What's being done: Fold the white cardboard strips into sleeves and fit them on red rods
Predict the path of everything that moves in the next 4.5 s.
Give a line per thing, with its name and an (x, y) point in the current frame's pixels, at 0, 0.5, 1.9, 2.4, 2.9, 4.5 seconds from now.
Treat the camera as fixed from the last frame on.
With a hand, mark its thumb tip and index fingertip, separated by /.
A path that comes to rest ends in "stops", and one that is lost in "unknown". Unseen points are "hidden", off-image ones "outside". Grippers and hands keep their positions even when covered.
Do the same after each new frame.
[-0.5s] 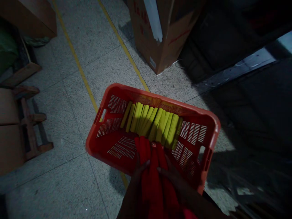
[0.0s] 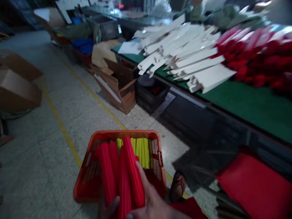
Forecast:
bunch of red rods: (121, 176) outside outside outside outside hidden

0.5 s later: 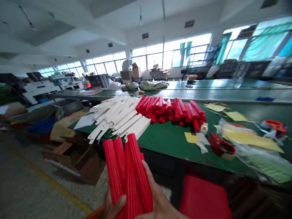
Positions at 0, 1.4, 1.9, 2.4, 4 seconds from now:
bunch of red rods: (128, 178) (181, 97) (183, 105) (182, 104) hidden
right hand: outside/(143, 161) (184, 93)/(188, 91) (187, 106)/(192, 103) (186, 106)/(192, 105) (157, 118)/(158, 119)

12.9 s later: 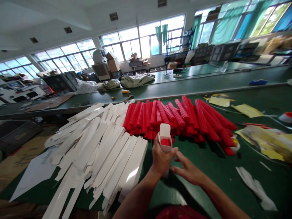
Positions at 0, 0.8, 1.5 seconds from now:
ribbed red rod: (166, 144) (168, 137) hidden
left hand: (176, 147)/(161, 133) (166, 136)/(166, 131) (168, 141)/(166, 128)
right hand: (171, 165)/(166, 148) (170, 136)/(168, 129) (167, 147)/(167, 130)

